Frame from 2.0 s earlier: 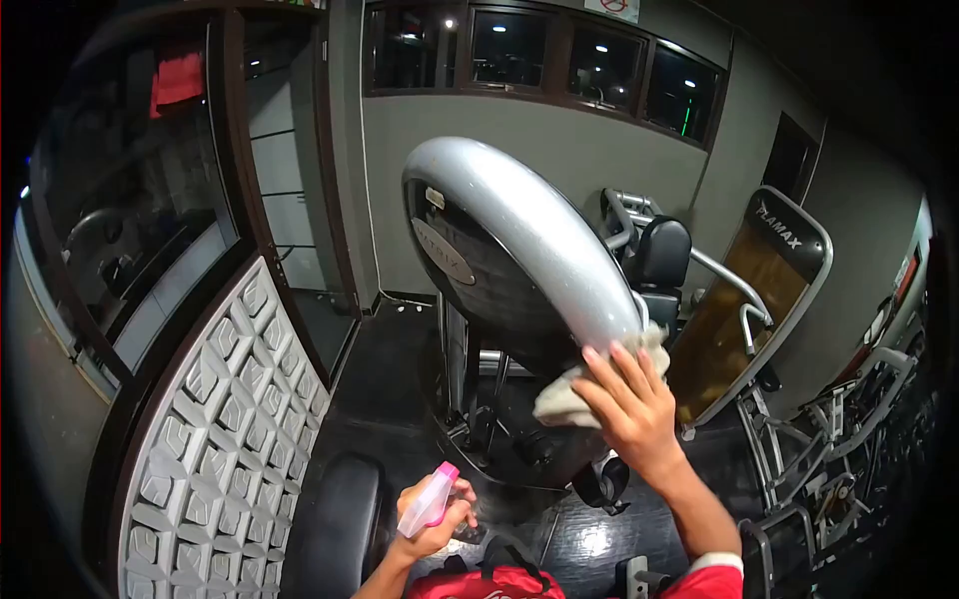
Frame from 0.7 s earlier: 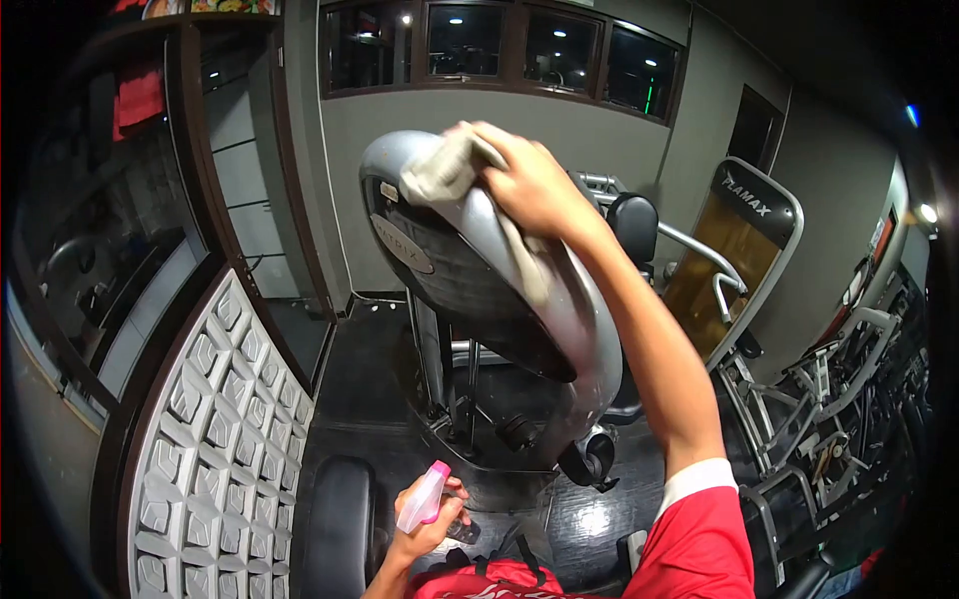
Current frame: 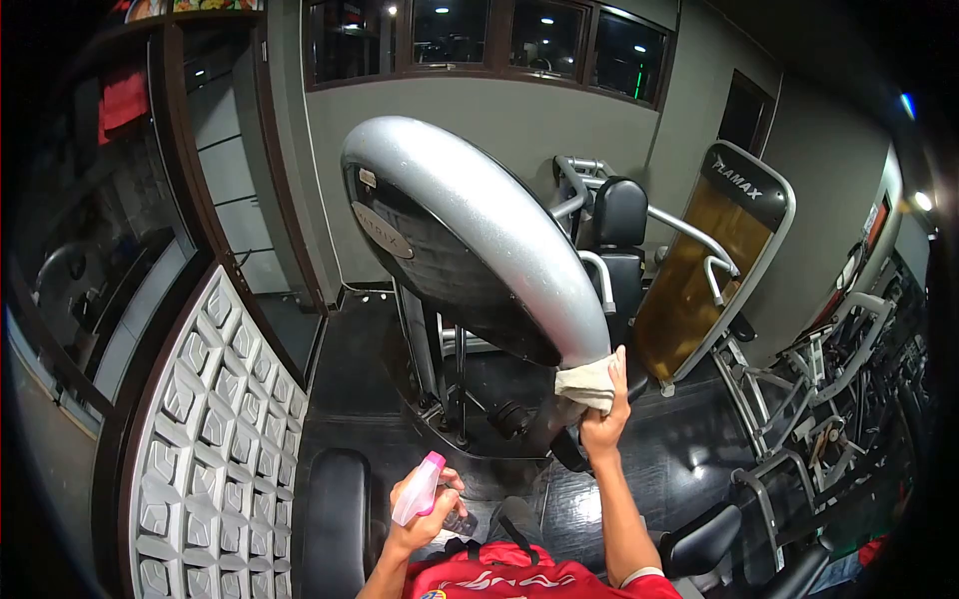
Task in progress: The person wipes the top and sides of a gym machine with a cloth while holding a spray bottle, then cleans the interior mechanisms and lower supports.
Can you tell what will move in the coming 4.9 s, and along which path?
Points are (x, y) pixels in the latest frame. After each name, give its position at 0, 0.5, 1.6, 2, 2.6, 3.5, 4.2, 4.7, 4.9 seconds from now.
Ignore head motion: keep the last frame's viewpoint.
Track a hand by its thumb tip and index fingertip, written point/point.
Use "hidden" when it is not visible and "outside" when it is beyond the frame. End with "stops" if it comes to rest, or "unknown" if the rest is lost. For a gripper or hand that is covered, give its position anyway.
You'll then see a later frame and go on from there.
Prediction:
beige cleaning cloth: (586, 383) (532, 320) (602, 400) (622, 375) (600, 407) (550, 372) (429, 212) (550, 352) (577, 372)
clear spray bottle with pink nozzle: (429, 496) (442, 493) (429, 500) (432, 501) (437, 504) (425, 513) (426, 513) (415, 516) (414, 514)
left hand: (455, 495)/(451, 474) (471, 494)/(468, 474) (452, 499)/(450, 481) (453, 499)/(451, 480) (460, 501)/(458, 484) (446, 511)/(444, 492) (450, 510)/(445, 492) (437, 513)/(432, 495) (437, 511)/(431, 491)
right hand: (597, 398)/(608, 361) (556, 350)/(529, 303) (585, 410)/(599, 395) (599, 384)/(614, 372) (597, 405)/(605, 394) (567, 396)/(566, 357) (469, 211)/(429, 170) (569, 369)/(547, 344) (592, 385)/(587, 353)

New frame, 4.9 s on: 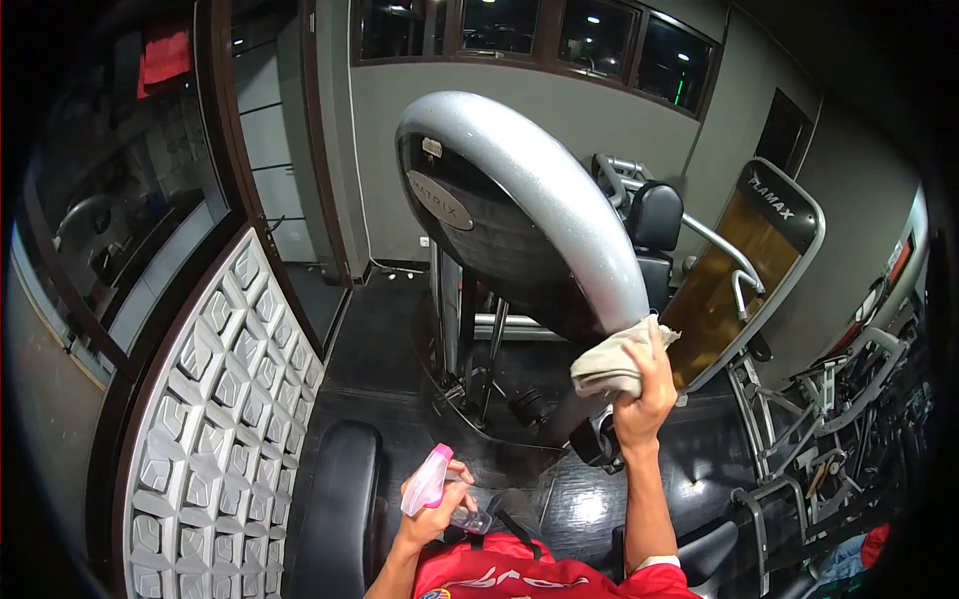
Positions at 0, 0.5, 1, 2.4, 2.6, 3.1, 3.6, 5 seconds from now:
beige cleaning cloth: (617, 359) (553, 232) (558, 313) (496, 292) (468, 191) (462, 191) (451, 208) (470, 202)
clear spray bottle with pink nozzle: (437, 488) (433, 485) (428, 490) (420, 482) (416, 483) (408, 486) (401, 492) (420, 481)
left hand: (461, 487)/(458, 467) (456, 482)/(453, 464) (450, 487)/(446, 469) (444, 477)/(438, 460) (440, 478)/(435, 461) (433, 480)/(427, 465) (425, 487)/(419, 467) (446, 479)/(442, 460)
right hand: (629, 374)/(629, 341) (502, 270)/(489, 233) (565, 363)/(544, 343) (493, 302)/(482, 275) (462, 208)/(451, 181) (453, 211)/(449, 181) (460, 215)/(447, 192) (513, 188)/(483, 158)

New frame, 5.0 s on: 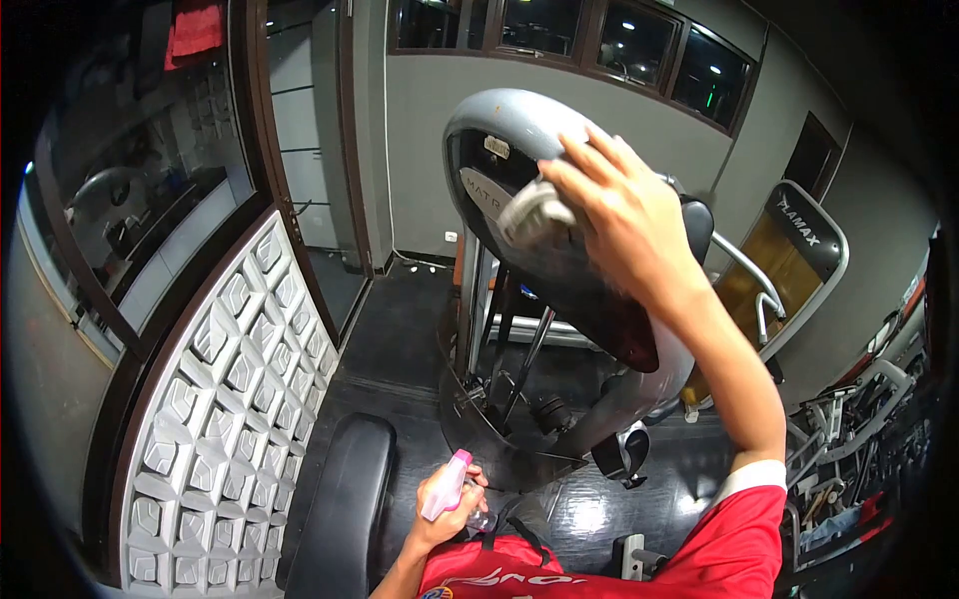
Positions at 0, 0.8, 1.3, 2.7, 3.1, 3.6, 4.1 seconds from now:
beige cleaning cloth: (542, 213) (462, 143) (619, 302) (654, 400) (681, 349) (666, 307) (673, 367)
clear spray bottle with pink nozzle: (453, 491) (475, 513) (494, 502) (548, 503) (575, 546) (557, 553) (578, 524)
left hand: (480, 490)/(476, 471) (503, 514)/(502, 492) (522, 505)/(523, 484) (569, 495)/(564, 476) (595, 538)/(593, 523) (576, 544)/(570, 529) (596, 518)/(591, 503)
right hand: (588, 203)/(562, 167) (497, 123)/(482, 115) (648, 320)/(637, 282) (655, 411)/(670, 389) (693, 343)/(699, 305) (693, 332)/(693, 275) (678, 378)/(693, 330)

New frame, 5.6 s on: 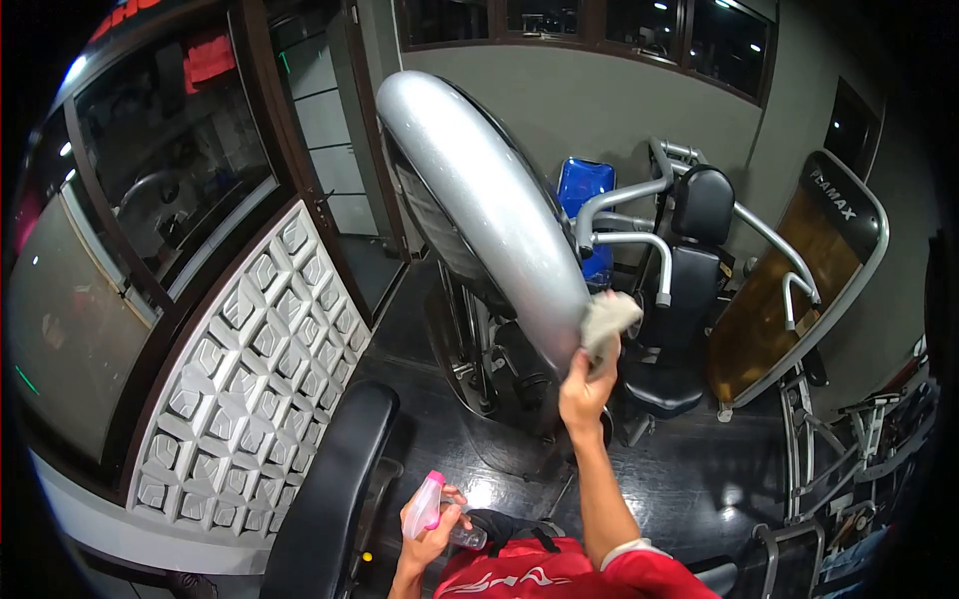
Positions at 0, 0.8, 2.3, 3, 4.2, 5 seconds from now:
beige cleaning cloth: (605, 322) (513, 291) (558, 423) (545, 323) (423, 157) (472, 255)
clear spray bottle with pink nozzle: (435, 511) (455, 515) (437, 525) (462, 509) (457, 499) (433, 469)
left hand: (456, 508)/(452, 491) (479, 515)/(477, 496) (457, 519)/(452, 502) (485, 508)/(481, 489) (481, 495)/(475, 478) (458, 468)/(453, 448)
right hand: (576, 353)/(603, 320) (533, 320)/(500, 266) (571, 397)/(550, 382) (559, 351)/(562, 305) (460, 163)/(420, 141) (512, 242)/(487, 217)

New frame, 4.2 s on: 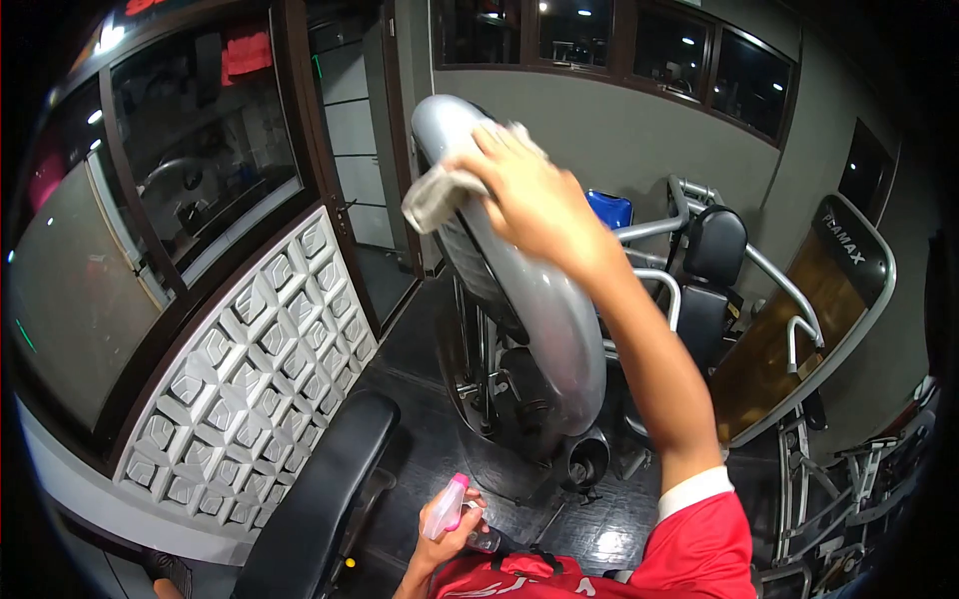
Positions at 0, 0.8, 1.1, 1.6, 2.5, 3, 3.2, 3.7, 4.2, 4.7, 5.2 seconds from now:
beige cleaning cloth: (457, 183) (496, 281) (437, 159) (553, 172) (518, 221) (433, 177) (436, 143) (444, 253) (438, 187) (375, 303) (505, 301)
clear spray bottle with pink nozzle: (453, 512) (433, 481) (397, 428) (360, 327) (316, 284) (332, 336) (332, 342) (319, 351) (328, 354) (339, 358) (339, 365)
left hand: (477, 510)/(473, 494) (457, 482)/(454, 463) (425, 433)/(421, 406) (384, 332)/(387, 314) (330, 270)/(333, 261) (348, 330)/(353, 320) (349, 339)/(354, 328) (333, 348)/(338, 339) (343, 355)/(348, 343) (351, 359)/(356, 347) (352, 366)/(359, 354)
right hand: (491, 192)/(456, 166) (534, 272)/(512, 246) (487, 159)/(457, 130) (563, 179)/(561, 137) (532, 245)/(537, 173) (415, 190)/(401, 165) (410, 167)/(403, 148) (437, 293)/(419, 274) (431, 232)/(425, 208) (395, 296)/(378, 280) (492, 349)/(480, 324)

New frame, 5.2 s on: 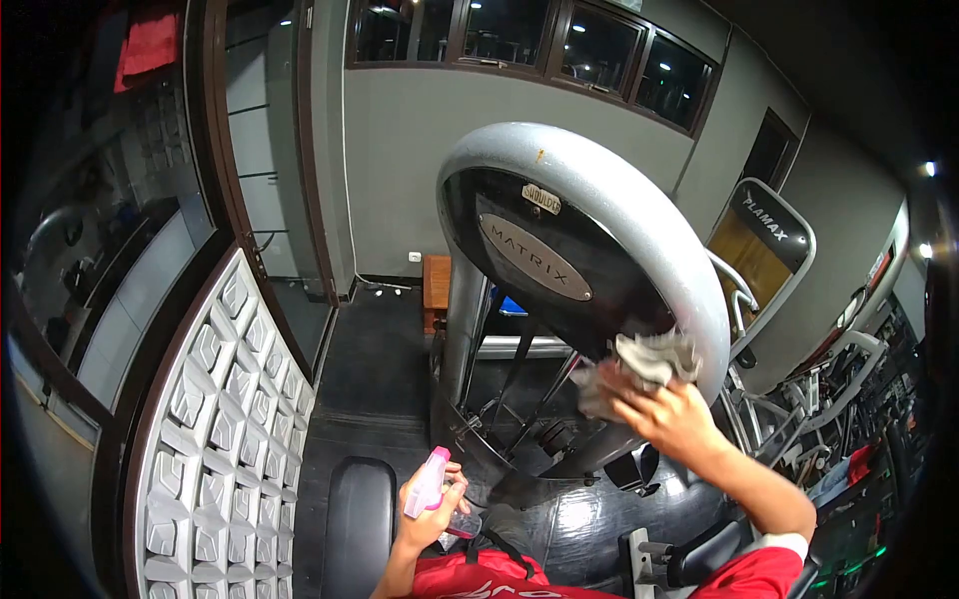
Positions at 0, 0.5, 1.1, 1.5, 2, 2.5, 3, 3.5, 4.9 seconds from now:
beige cleaning cloth: (638, 371) (635, 384) (550, 231) (460, 175) (447, 162) (516, 179) (523, 196) (445, 172) (612, 340)
clear spray bottle with pink nozzle: (437, 491) (447, 488) (417, 494) (389, 490) (369, 493) (403, 477) (398, 466) (359, 484) (433, 495)
left hand: (460, 486)/(455, 468) (470, 486)/(467, 468) (441, 487)/(435, 468) (411, 484)/(404, 466) (387, 483)/(380, 467) (429, 473)/(422, 455) (423, 463)/(418, 446) (381, 477)/(374, 461) (459, 495)/(457, 474)
right hand: (639, 418)/(617, 399) (635, 412)/(612, 389) (563, 270)/(528, 245) (463, 195)/(447, 184) (438, 182)/(436, 175) (544, 170)/(518, 160) (559, 173)/(521, 151) (428, 219)/(431, 210) (603, 390)/(588, 364)

